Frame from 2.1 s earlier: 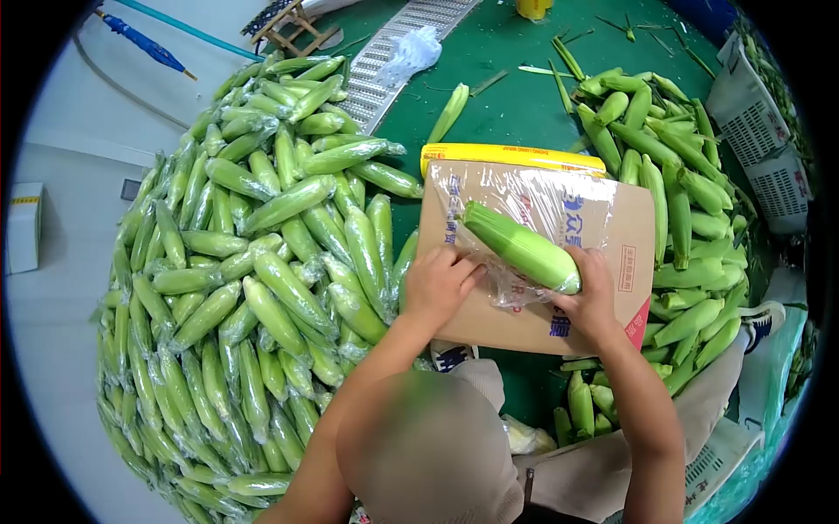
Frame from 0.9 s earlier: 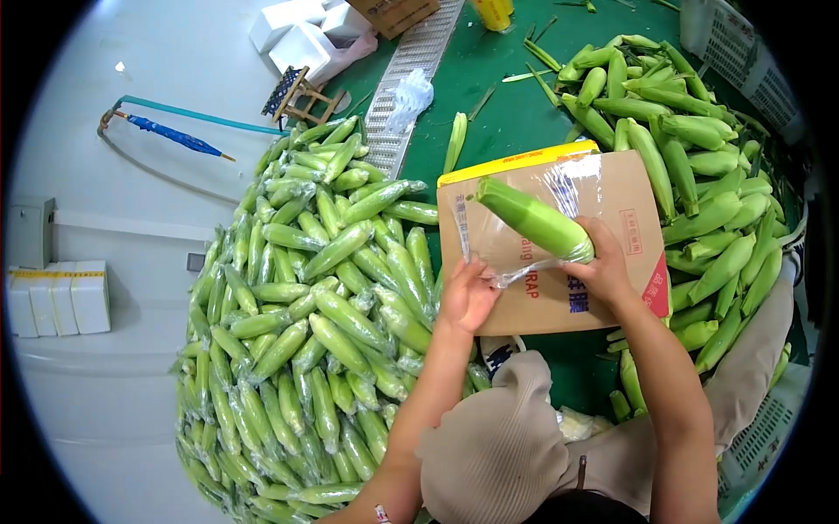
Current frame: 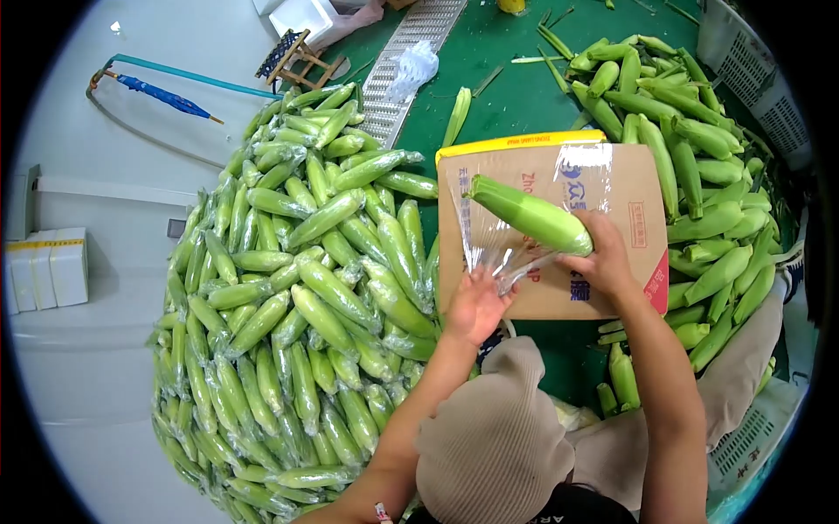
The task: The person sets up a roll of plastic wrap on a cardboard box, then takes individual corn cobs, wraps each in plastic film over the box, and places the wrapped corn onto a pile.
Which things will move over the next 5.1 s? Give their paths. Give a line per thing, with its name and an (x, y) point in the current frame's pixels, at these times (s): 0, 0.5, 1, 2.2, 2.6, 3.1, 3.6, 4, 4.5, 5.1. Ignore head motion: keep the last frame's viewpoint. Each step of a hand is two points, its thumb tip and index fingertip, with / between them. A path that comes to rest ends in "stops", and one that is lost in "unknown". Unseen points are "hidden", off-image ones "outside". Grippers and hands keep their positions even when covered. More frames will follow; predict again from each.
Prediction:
green corn cob: (531, 216) (525, 219) (532, 241) (527, 285) (533, 263) (515, 216) (557, 279) (541, 387) (521, 381) (249, 232)
left hand: (490, 275)/(482, 273) (489, 307)/(477, 278) (473, 284)/(472, 271) (490, 312)/(483, 302) (530, 264)/(503, 227) (533, 223)/(537, 185) (543, 279)/(541, 251) (531, 401)/(549, 375) (507, 359)/(514, 337) (243, 230)/(260, 200)
right hand: (558, 262)/(570, 218) (559, 261)/(570, 220) (574, 285)/(580, 249) (561, 332)/(566, 296) (558, 262)/(573, 239) (537, 214)/(551, 181) (540, 229)/(527, 194) (536, 237)/(523, 196) (535, 403)/(536, 373) (558, 260)/(591, 221)

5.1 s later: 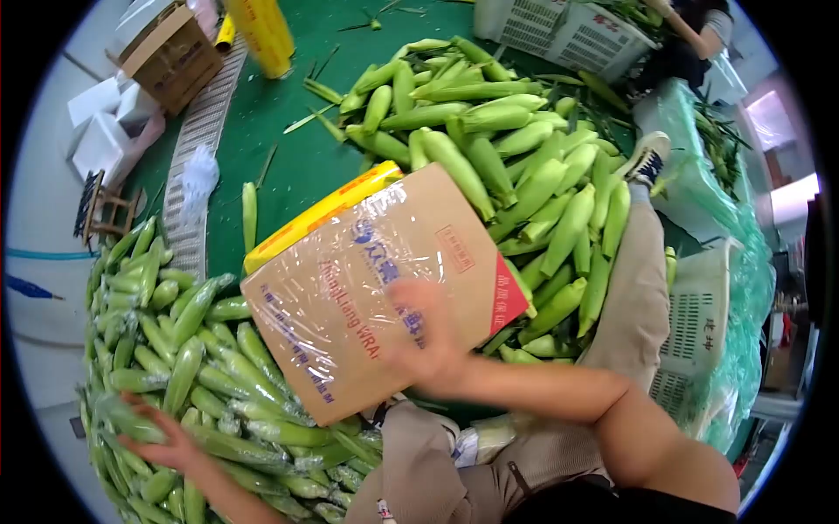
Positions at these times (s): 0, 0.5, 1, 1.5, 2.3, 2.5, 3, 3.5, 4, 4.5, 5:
green corn cob: (131, 421) (124, 343) (131, 264) (152, 191) stops
green corn cob: hidden (492, 159) (326, 290) (347, 272) (326, 283) (357, 357) (297, 282) (352, 318) (420, 383) (416, 431) (180, 434)
left hand: (124, 433)/(120, 396) (364, 368)/(336, 341) (352, 309)/(329, 274) (350, 293)/(342, 253) (278, 346)/(273, 340) (300, 382)/(301, 378) (259, 273)/(247, 257) (359, 334)/(341, 302) (400, 406)/(397, 381) (385, 445)/(378, 401) (164, 447)/(163, 414)
right hand: (378, 353)/(392, 298) (500, 174)/(513, 150) (378, 289)/(339, 261) (441, 267)/(431, 258) (375, 295)/(361, 254) (411, 360)/(391, 320) (342, 305)/(318, 255) (345, 295)/(332, 262) (339, 319)/(309, 293) (463, 454)/(456, 421) (353, 466)/(302, 418)

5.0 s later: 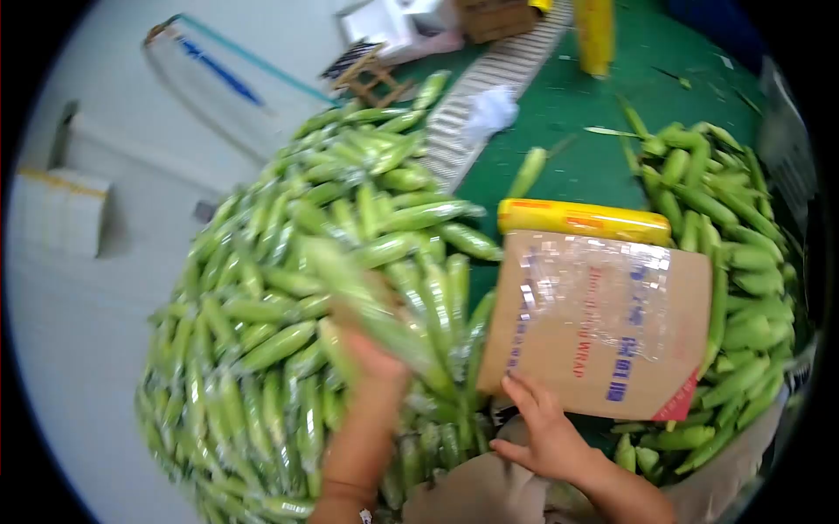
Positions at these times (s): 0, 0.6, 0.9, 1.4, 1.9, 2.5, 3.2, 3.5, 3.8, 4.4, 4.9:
green corn cob: (717, 308) (720, 307) (719, 309) (598, 285) (609, 287) (591, 286) (579, 375) (587, 303) (574, 257) (590, 383) (564, 459)
left hand: (337, 306)/(364, 279) (567, 361)/(575, 332) (579, 371)/(586, 338) (568, 375)/(578, 351) (611, 315)/(626, 278) (585, 333)/(602, 289) (534, 373)/(536, 360) (580, 253)/(569, 220) (587, 297)/(603, 262) (577, 402)/(592, 371) (539, 481)/(564, 467)
right hand: (498, 444)/(509, 381) (710, 336)/(727, 321) (706, 333)/(726, 324) (606, 309)/(598, 269) (654, 363)/(654, 335) (604, 317)/(623, 269) (590, 408)/(603, 358) (597, 326)/(616, 273) (605, 286)/(607, 246) (585, 337)/(582, 285) (561, 483)/(577, 442)

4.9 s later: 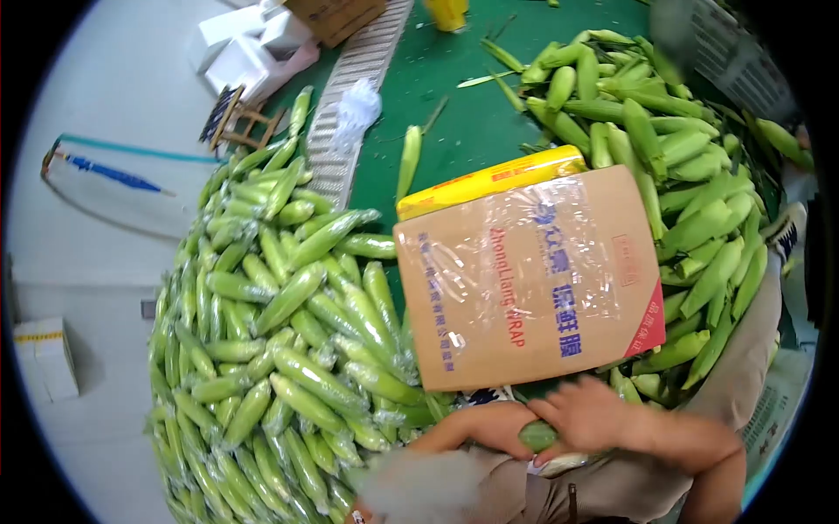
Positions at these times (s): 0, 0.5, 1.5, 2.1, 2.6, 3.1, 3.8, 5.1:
green corn cob: (535, 435) (439, 386) hidden hidden hidden hidden hidden hidden
green corn cob: (695, 228) (695, 228) hidden (687, 228) (559, 254) (530, 267) (499, 263) (474, 288)
left hand: (523, 460)/(549, 435) (469, 422)/(473, 357) (528, 337)/(522, 297) (523, 351)/(513, 312) (534, 336)/(511, 311) (552, 286)/(545, 235) (471, 323)/(458, 291) (501, 293)/(504, 255)
right hand: (543, 459)/(546, 412) (474, 433)/(480, 390) (700, 205)/(719, 189) (694, 208)/(712, 207) (557, 266)/(600, 208) (613, 299)/(605, 291) (542, 285)/(532, 236) (514, 317)/(510, 264)

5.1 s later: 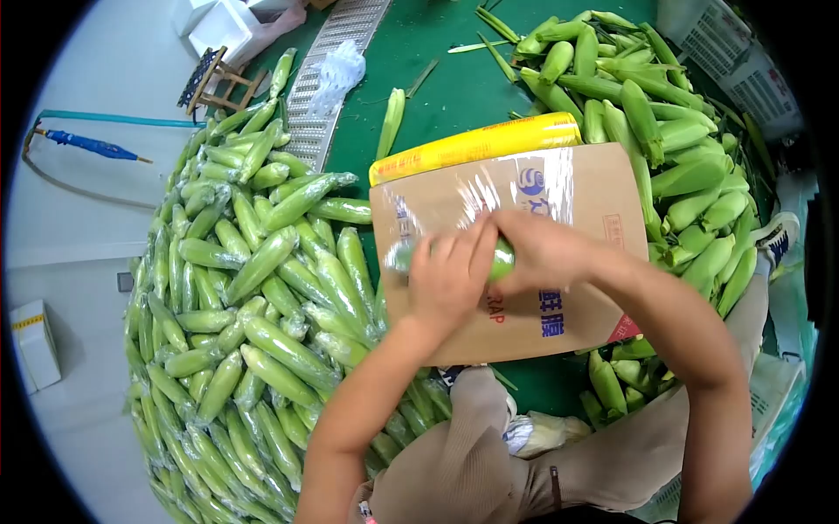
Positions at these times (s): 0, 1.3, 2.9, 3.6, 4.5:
green corn cob: (454, 258) (533, 433) hidden hidden hidden
green corn cob: hidden hidden hidden (488, 236) (475, 223)
left hand: (482, 265)/(487, 224) (497, 448)/(548, 416) unknown
right hand: (495, 292)/(493, 235) (534, 442)/(531, 384) unknown

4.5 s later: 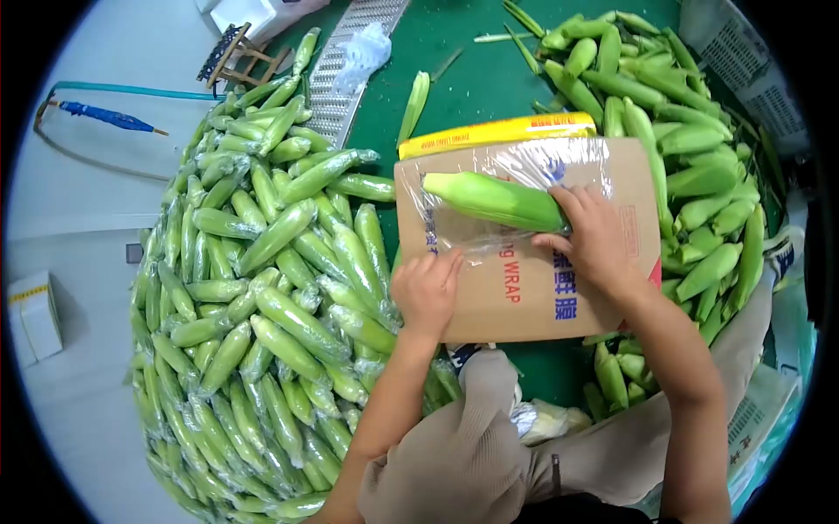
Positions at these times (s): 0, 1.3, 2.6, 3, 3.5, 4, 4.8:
green corn cob: (498, 202) (531, 292) (320, 284) hidden hidden hidden hidden
green corn cob: hidden hidden hidden (724, 267) (701, 265) (537, 209) (510, 214)
left hand: (458, 266)/(444, 251) (530, 310)/(519, 279) (309, 275)/(301, 248) (350, 241)/(344, 207) (503, 317)/(495, 277) (531, 240)/(531, 193) (497, 263)/(484, 214)
right hand: (540, 242)/(553, 194) (502, 243)/(481, 191) (489, 379)/(502, 344) (688, 271)/(713, 256) (667, 303)/(697, 264) (608, 270)/(607, 217) (543, 242)/(550, 200)

